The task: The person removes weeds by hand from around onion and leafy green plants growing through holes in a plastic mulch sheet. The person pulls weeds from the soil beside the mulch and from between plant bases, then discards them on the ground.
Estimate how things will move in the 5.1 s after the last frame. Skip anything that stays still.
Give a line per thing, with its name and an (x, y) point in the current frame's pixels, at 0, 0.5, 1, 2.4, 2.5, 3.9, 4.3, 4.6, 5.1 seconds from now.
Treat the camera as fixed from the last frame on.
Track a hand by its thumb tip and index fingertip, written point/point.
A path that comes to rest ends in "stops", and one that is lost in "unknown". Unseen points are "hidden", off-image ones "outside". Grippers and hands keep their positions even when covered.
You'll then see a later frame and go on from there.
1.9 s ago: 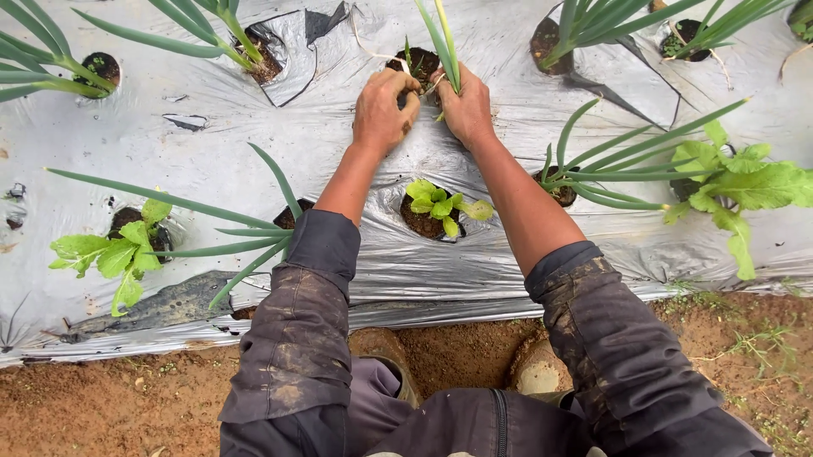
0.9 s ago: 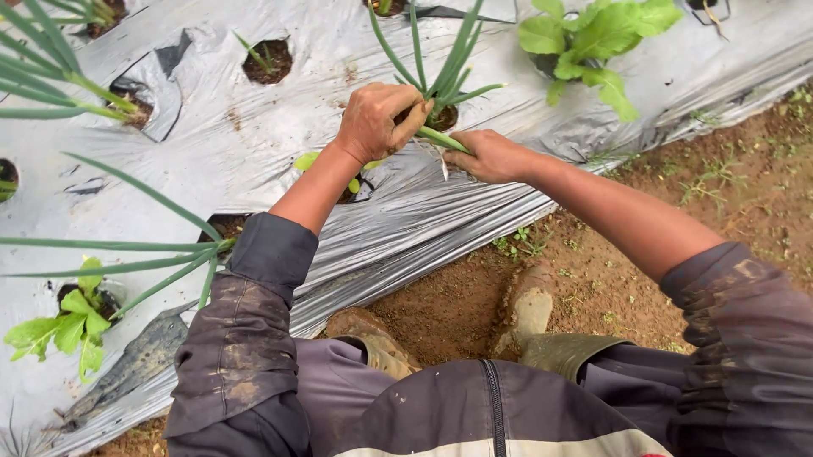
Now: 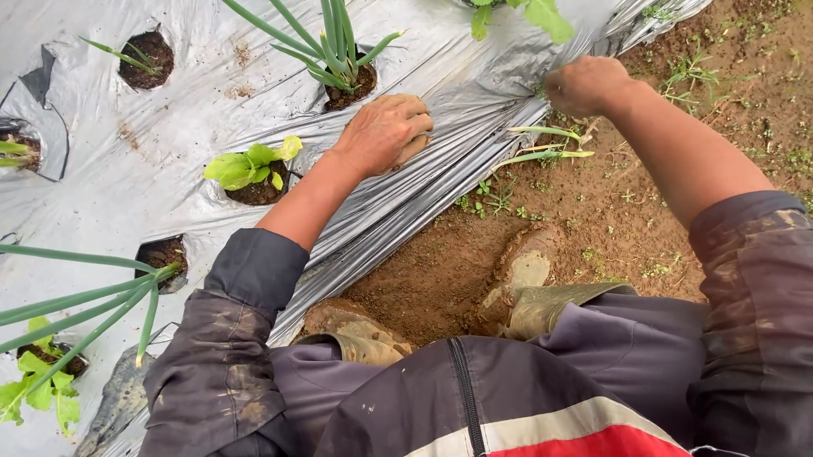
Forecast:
bunch of green onion leaves: (544, 149) (544, 149) (544, 149) (557, 107) (556, 110) (501, 189) (489, 200) (493, 186) (561, 155)
left hand: (426, 138)/(422, 134) (444, 119)/(451, 99) (457, 124)/(462, 71) (478, 106)/(474, 57) (477, 105)/(474, 57) (471, 106)/(469, 61) stops
right hand: (550, 93)/(558, 98) (538, 97)/(557, 106) (574, 126)/(582, 117) (567, 120)/(569, 113) (563, 137)/(573, 116) (505, 199)/(505, 190) (495, 206)/(509, 211) (507, 213)/(519, 208) (478, 191)/(494, 182)

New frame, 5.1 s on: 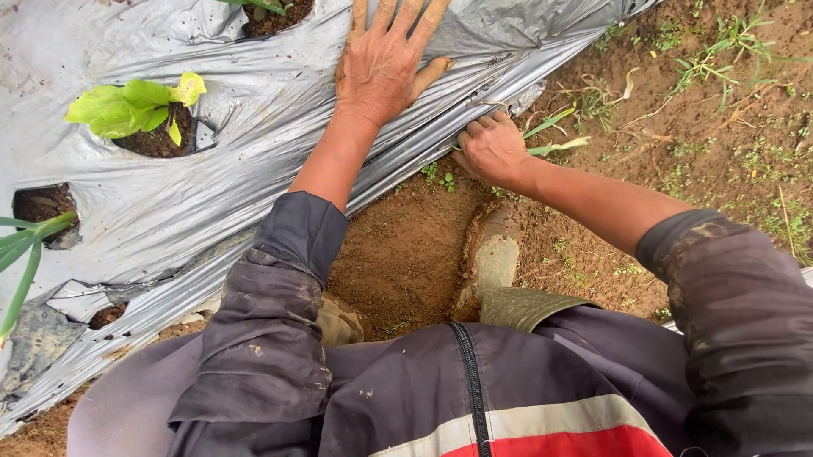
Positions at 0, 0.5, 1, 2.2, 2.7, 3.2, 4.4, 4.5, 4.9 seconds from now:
bunch of green onion leaves: (549, 149) (527, 152) stops
right hand: (452, 160)/(474, 150) (444, 187)/(451, 173) (421, 169)/(425, 152) outside outside outside outside outside outside

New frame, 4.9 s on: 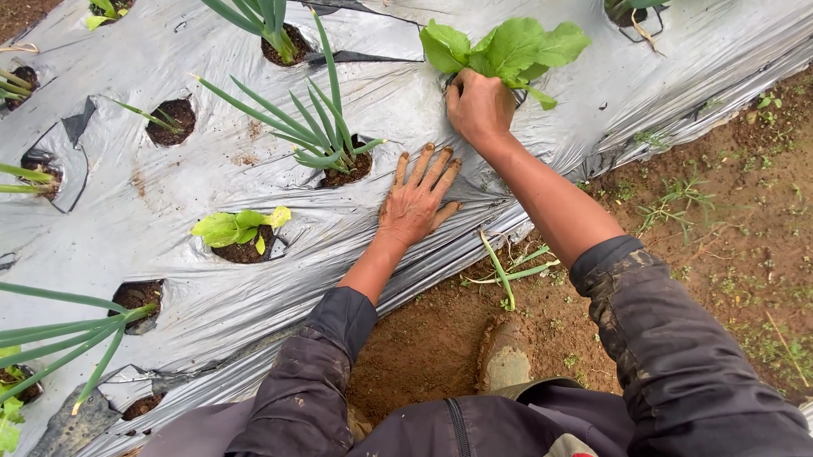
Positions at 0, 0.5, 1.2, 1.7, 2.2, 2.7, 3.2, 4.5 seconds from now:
left hand: (460, 202)/(458, 162) (460, 202)/(458, 160) (475, 183)/(476, 154) (489, 129)/(493, 106) (486, 129)/(488, 104) (444, 110)/(444, 85) (445, 116)/(452, 90) (448, 117)/(457, 93)
right hand: (456, 86)/(459, 95) (473, 88)/(473, 89) (529, 101)/(535, 90) (532, 87)/(523, 90) (516, 95)/(518, 101) (472, 100)/(462, 82) (481, 75)/(474, 48) (477, 103)/(482, 102)

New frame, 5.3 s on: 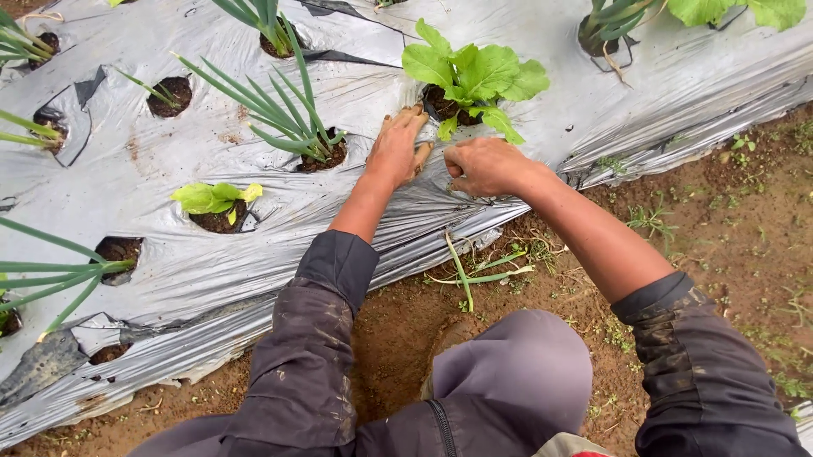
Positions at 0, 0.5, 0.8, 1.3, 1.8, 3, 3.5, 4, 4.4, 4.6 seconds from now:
left hand: (427, 145)/(426, 119) (422, 133)/(423, 125) (430, 106)/(426, 99) (435, 89)/(428, 88) (400, 33)/(400, 40) (385, 5)/outside (382, 6)/outside (382, 4)/outside (383, 2)/outside (383, 12)/outside
right hand: (456, 186)/(456, 178) (506, 167)/(501, 163) (504, 109)/(519, 106) (474, 15)/(484, 21) outside (420, 2)/(409, 5) outside outside/(402, 1) outside outside

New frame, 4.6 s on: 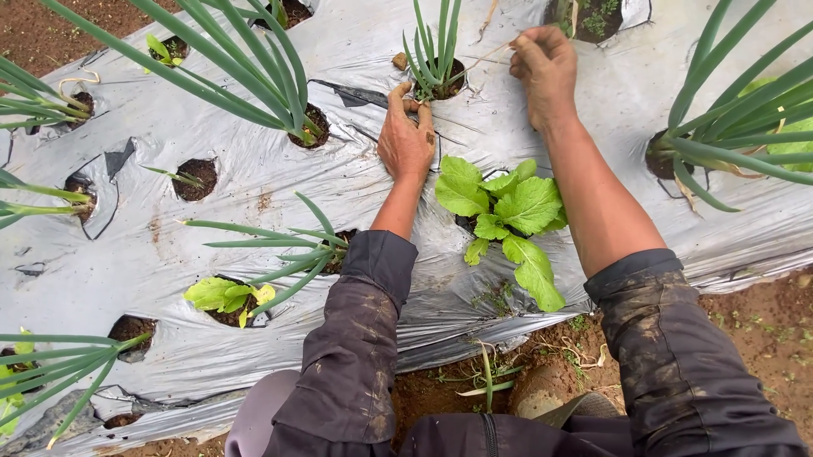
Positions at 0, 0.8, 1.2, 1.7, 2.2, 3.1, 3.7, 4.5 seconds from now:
left hand: (424, 106)/(410, 85) (424, 107)/(408, 86) (426, 107)/(405, 82) (424, 106)/(403, 78) (424, 108)/(407, 80) (426, 108)/(419, 93) (427, 108)/(420, 95) (420, 110)/(417, 101)
right hand: (515, 44)/(522, 41) (456, 82)/(463, 76) (426, 80)/(429, 67) (420, 83)/(435, 81) (459, 79)/(460, 80) (447, 97)/(452, 83) (449, 94)/(442, 80) (441, 102)/(437, 100)

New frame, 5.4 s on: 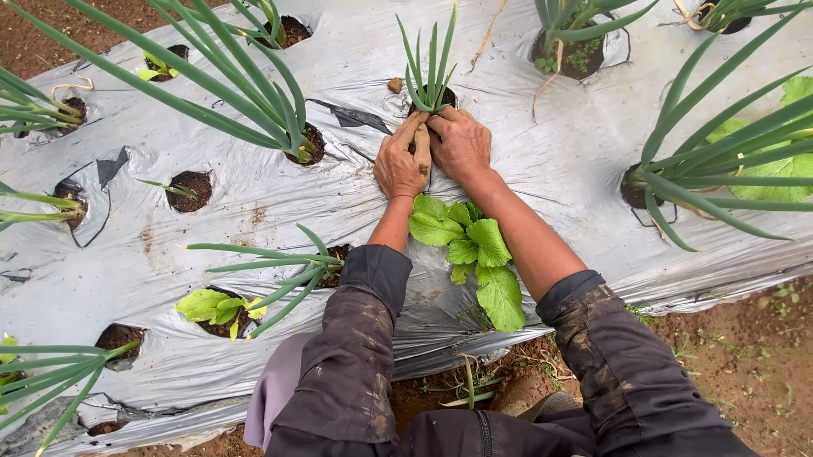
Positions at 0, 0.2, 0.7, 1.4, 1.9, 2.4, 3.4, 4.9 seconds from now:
small clump of weeds with soil: (434, 132) (442, 134) (485, 124) (585, 71) (599, 64) hidden hidden hidden
left hand: (423, 127)/(425, 115) (423, 128)/(427, 116) (434, 129)/(432, 134) (537, 142)/(539, 112) stops
right hand: (428, 132)/(427, 130) (435, 136)/(431, 133) (471, 123)/(472, 116) (569, 60)/(582, 55) (587, 51)/(590, 51) (566, 44)/(565, 53) (553, 88)/(553, 85) (592, 58)/(594, 62)

